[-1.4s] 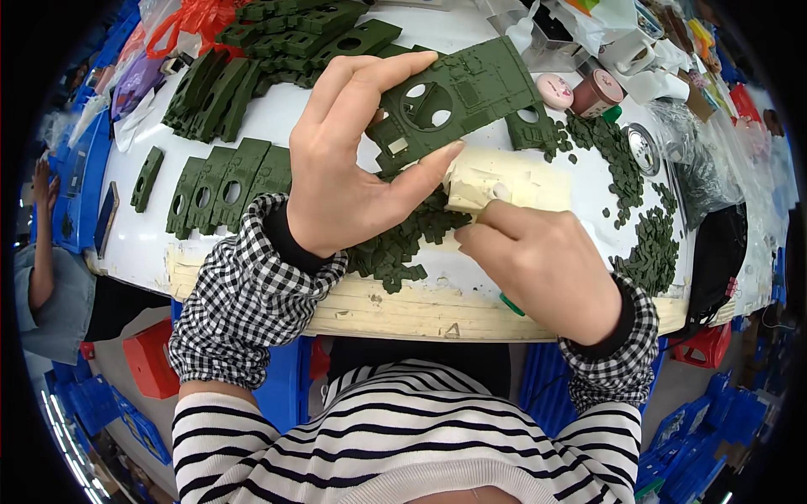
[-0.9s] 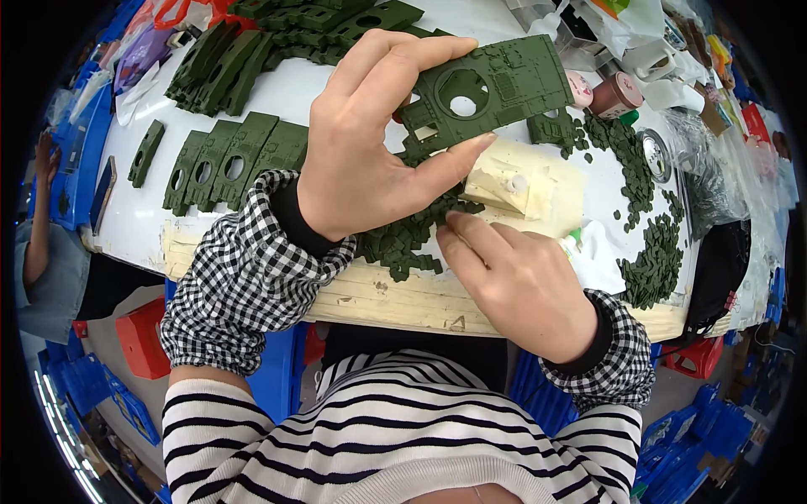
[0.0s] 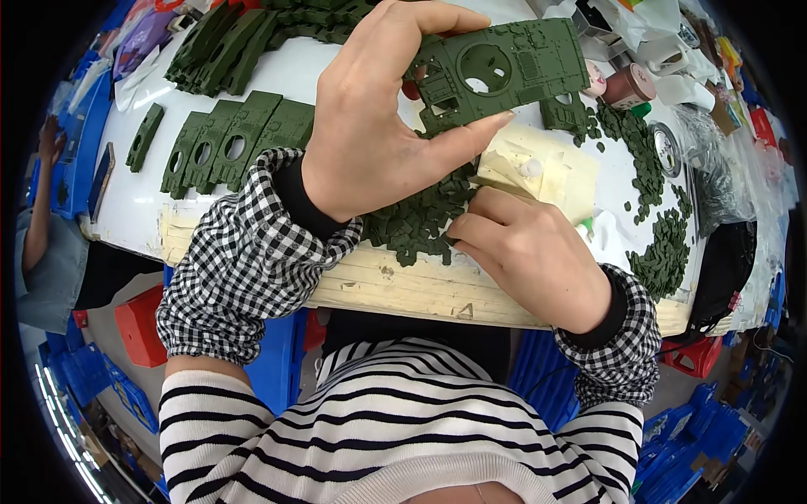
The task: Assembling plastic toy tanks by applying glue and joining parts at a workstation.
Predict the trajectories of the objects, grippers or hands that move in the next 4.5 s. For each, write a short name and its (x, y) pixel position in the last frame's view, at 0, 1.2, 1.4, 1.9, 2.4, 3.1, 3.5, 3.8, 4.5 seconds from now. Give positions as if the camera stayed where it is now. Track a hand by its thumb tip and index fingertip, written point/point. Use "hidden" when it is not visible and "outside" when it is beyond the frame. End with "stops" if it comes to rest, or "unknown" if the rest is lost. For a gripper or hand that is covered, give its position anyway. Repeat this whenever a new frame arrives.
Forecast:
green plastic tank hull: (498, 73) (502, 74) (507, 80) (535, 137) (539, 198) (525, 206) stops
small green plastic hatch piece: (451, 239) (546, 174) (627, 148) (642, 135) hidden hidden hidden hidden (510, 188)
left hand: (487, 111)/(472, 21) (466, 114)/(465, 19) (475, 128)/(462, 29) (500, 184)/(506, 57) (505, 223)/(537, 114) (502, 235)/(540, 136) (499, 235)/(538, 137) (500, 237)/(540, 136) (499, 230)/(538, 137)
right hand: (475, 245)/(467, 234) (554, 186)/(553, 156) (620, 159)/(617, 129) (644, 150)/(638, 131) (551, 194)/(557, 182) (533, 201)/(541, 192) (529, 201)/(539, 196) (530, 201)/(541, 196) (525, 198)/(548, 194)

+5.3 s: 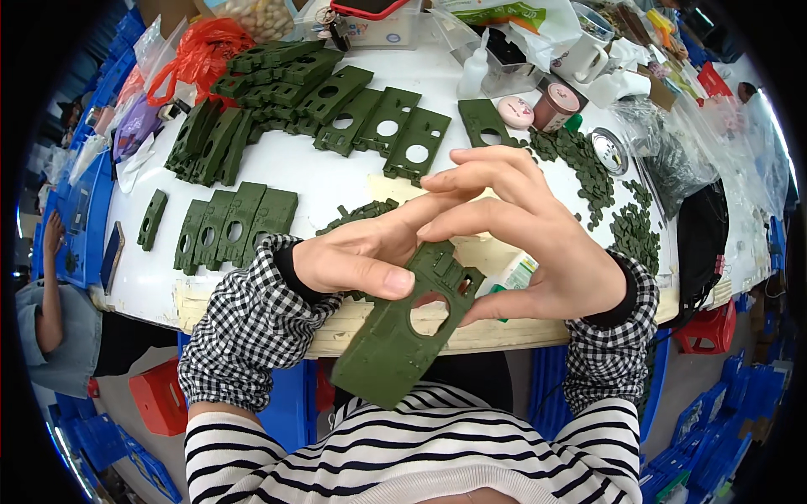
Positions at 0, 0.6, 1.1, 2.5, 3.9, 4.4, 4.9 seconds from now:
green plastic tank hull: (410, 323) (389, 196) (391, 183) (283, 201) (249, 310) (327, 216) (625, 297)
small green plastic hatch piece: (441, 263) (456, 193) (450, 190) hidden hidden hidden hidden
left hand: (411, 254)/(473, 196) (423, 250)/(424, 155) (418, 228)/(418, 142) (265, 251)/(290, 173) (236, 344)/(247, 265) (297, 283)/(322, 179) (620, 374)/(630, 268)
right hand: (469, 315)/(438, 228) (532, 236)/(556, 188) (625, 230)/(630, 227) (598, 381)/(616, 381) (641, 374)/(647, 369) (626, 406)/(627, 403) (522, 411)/(520, 414)

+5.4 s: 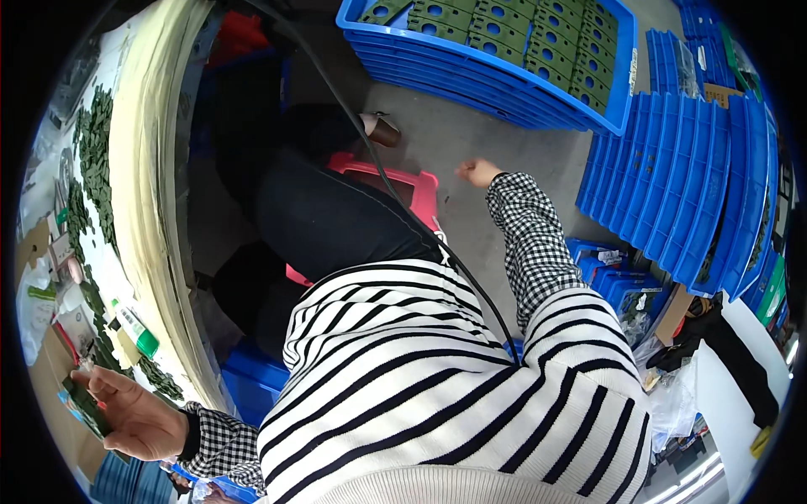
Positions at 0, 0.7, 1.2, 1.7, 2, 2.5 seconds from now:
green plastic tank hull: (87, 404) (121, 431) (273, 418) (227, 394) (275, 398) (329, 385)
left hand: (101, 441)/(77, 396) (138, 456)/(106, 419) (284, 418)/(252, 389) (234, 411)/(181, 350) (279, 416)/(233, 368) (320, 391)/(305, 368)
right hand: (448, 173)/(455, 174) (443, 170)/(452, 177) (479, 89)/(502, 93) (340, 169)/(364, 137) (319, 193)/(316, 164) (341, 168)/(341, 157)

